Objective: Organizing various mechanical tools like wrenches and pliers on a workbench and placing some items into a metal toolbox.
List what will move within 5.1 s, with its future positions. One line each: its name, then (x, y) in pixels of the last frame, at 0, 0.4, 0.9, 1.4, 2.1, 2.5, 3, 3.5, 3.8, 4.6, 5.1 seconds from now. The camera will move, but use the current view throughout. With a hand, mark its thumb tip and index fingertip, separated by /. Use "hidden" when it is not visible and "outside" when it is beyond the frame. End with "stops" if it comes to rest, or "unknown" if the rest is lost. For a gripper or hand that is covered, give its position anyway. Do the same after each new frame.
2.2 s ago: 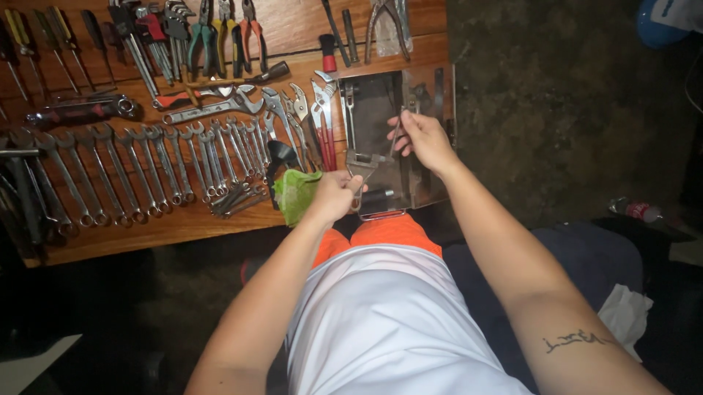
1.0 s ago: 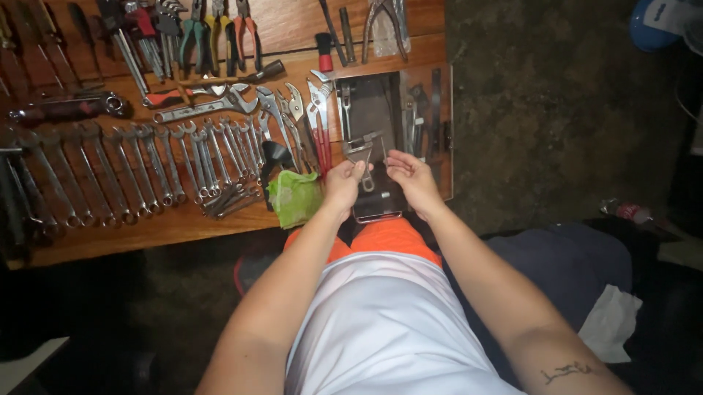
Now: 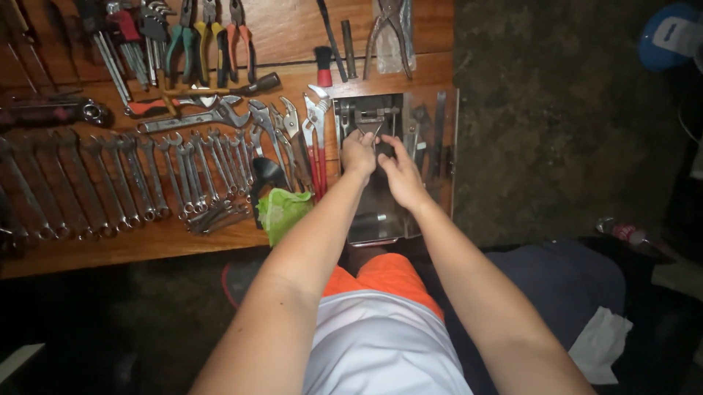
left hand: (371, 132)/(376, 133) (370, 128)/(374, 129) (372, 126)/(370, 126) (369, 136)/(369, 136) (337, 175)/(325, 153) (343, 181)/(337, 160) (342, 184)/(335, 156) (352, 176)/(350, 162) (375, 163)/(371, 142) (311, 155)/(311, 142) (278, 166)/(281, 154)
right hand: (382, 156)/(384, 136) (386, 142)/(381, 130) (383, 148)/(380, 137) (389, 163)/(381, 155) (365, 159)/(377, 147) (361, 153)/(376, 145) (361, 149)/(373, 144) (371, 161)/(364, 160) (386, 180)/(359, 169) (321, 83)/(329, 75) (314, 76)/(338, 70)

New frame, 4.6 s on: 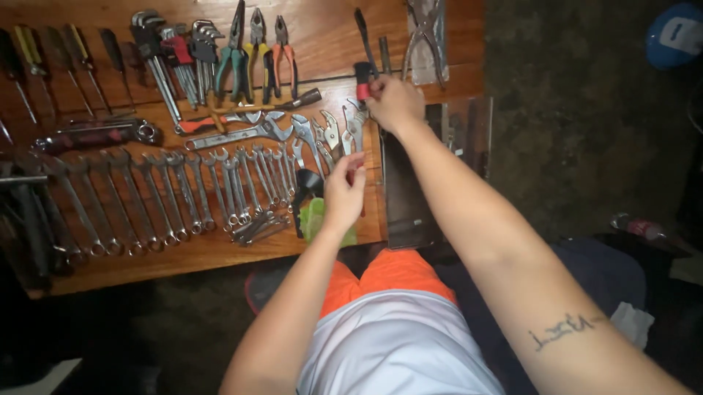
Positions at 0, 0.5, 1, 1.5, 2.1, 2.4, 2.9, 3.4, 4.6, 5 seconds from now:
small red and black brush: (362, 81) (362, 74) (424, 153) (410, 120) stops
left hand: (362, 167)/(361, 155) (331, 179)/(333, 167) (333, 189)/(336, 178) (334, 195)/(336, 184) (338, 196)/(340, 184) (340, 197)/(342, 186) (360, 206)/(365, 194) (429, 209)/(430, 186) (369, 187)/(370, 182) (357, 191)/(360, 186)
right hand: (368, 99)/(374, 91) (355, 92)/(377, 85) (413, 158)/(427, 153) (417, 128)/(418, 111) (398, 154)/(402, 120) (396, 155)/(405, 119) (408, 184)/(403, 185) (429, 196)/(400, 190) (395, 78)/(440, 56) (395, 79)/(440, 56)

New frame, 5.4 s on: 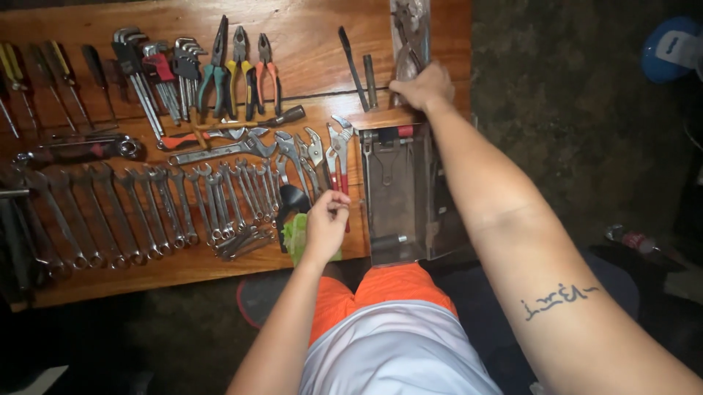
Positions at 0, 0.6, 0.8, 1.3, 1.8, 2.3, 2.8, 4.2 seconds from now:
metal hole punch pliers: (411, 48) (428, 47) (430, 68) (415, 144) (406, 176) (413, 194) (406, 207) (396, 179)
left hand: (344, 208)/(347, 202) (352, 210)/(355, 205) (354, 208)/(357, 201) (393, 207)/(383, 171) (397, 214)/(399, 188) (406, 233)/(395, 195) (372, 242)/(368, 223) (319, 254)/(323, 236)
right hand: (392, 87)/(427, 70) (414, 86)/(443, 56) (408, 119)/(447, 79) (396, 203)/(428, 156) (392, 235)/(426, 189) (398, 251)/(428, 198) (393, 243)/(404, 225) (374, 213)/(412, 195)

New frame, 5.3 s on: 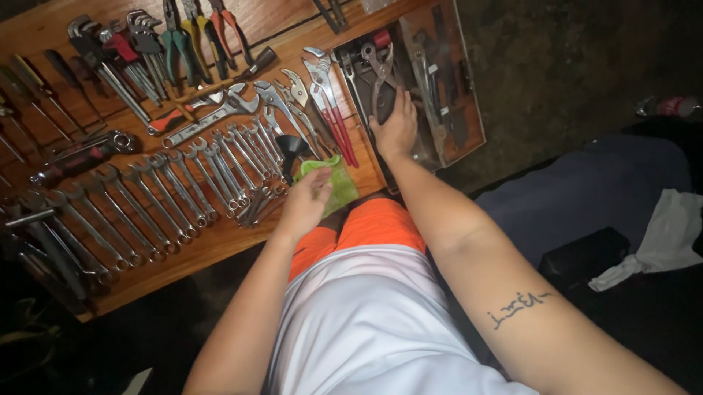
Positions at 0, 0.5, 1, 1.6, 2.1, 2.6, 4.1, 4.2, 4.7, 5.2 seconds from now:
metal toolbox with clear lid: (384, 105) (384, 105) (384, 105) (388, 107) (384, 107) (392, 110) (401, 112) stops
small flat metal plate: hidden hidden hidden hidden hidden (479, 136) (479, 136) (473, 134) (462, 132) (506, 128)
left hand: (330, 185)/(330, 169) (330, 182)/(329, 167) (367, 162)/(365, 169) (404, 180)/(409, 170) (433, 162)/(436, 149) (471, 155)/(452, 132) (484, 161)/(458, 130) (481, 161)/(458, 131) (469, 165)/(449, 132) (483, 162)/(450, 131)
right hand: (372, 121)/(400, 88) (385, 117)/(401, 97) (427, 150)/(425, 141) (469, 134)/(473, 116) (473, 132)/(477, 109) (498, 128)/(494, 121) (477, 135)/(464, 122) (474, 125)/(466, 110) (455, 116)/(455, 110) (501, 106)/(494, 105)

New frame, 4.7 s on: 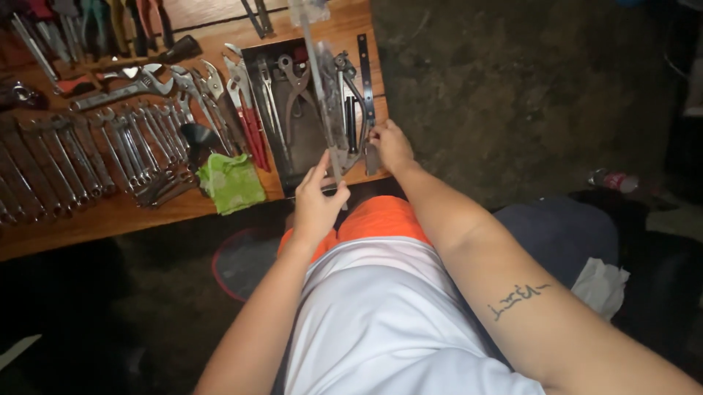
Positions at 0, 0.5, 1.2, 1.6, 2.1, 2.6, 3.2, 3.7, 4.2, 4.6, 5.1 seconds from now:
small flat metal plate: (372, 157) (401, 160) (410, 176) (392, 161) (341, 168) (307, 156) (309, 170) (299, 159) (292, 151) stops
left hand: (342, 186)/(327, 149) (355, 185)/(333, 149) (284, 185)/(276, 159) (279, 184)/(279, 163) (294, 173)/(295, 164) (301, 171)/(303, 168) (300, 163)/(302, 161) (278, 187)/(269, 176) (263, 188)/(262, 183) (263, 192)/(263, 186) (268, 186)/(269, 180)
right hand: (373, 140)/(374, 135) (404, 138)/(401, 137) (404, 148)/(396, 147) (387, 141)/(380, 137) (354, 143)/(354, 138) (322, 169)/(327, 147) (310, 177)/(322, 160) (303, 153)/(307, 137) (291, 151)/(303, 136) stops

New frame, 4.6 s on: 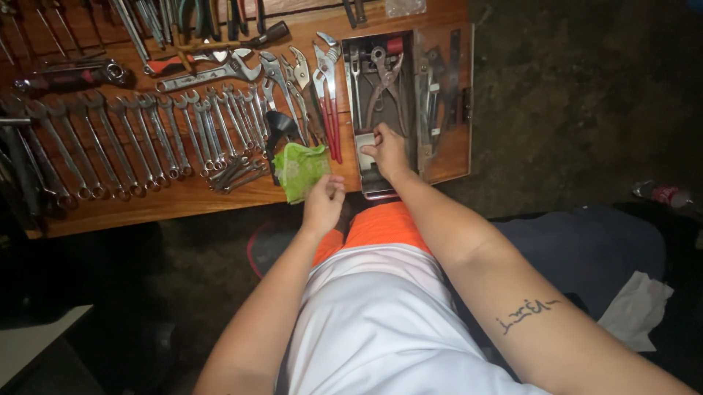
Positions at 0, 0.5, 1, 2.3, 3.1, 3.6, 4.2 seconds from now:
long thin black tool: (349, 13) (349, 13) (349, 13) outside (389, 151) (403, 114) (408, 104)
left hand: (341, 188)/(340, 181) (345, 181)/(346, 176) (355, 160)/(352, 147) (319, 148)/(317, 137) (395, 153)/(386, 146) (410, 120)/(398, 112) (402, 119)/(406, 100)
right hand: (362, 150)/(375, 136) (362, 148)/(376, 131) (376, 77)/(380, 81) outside (397, 179)/(399, 168) (432, 179)/(432, 170) (443, 179)/(442, 171)

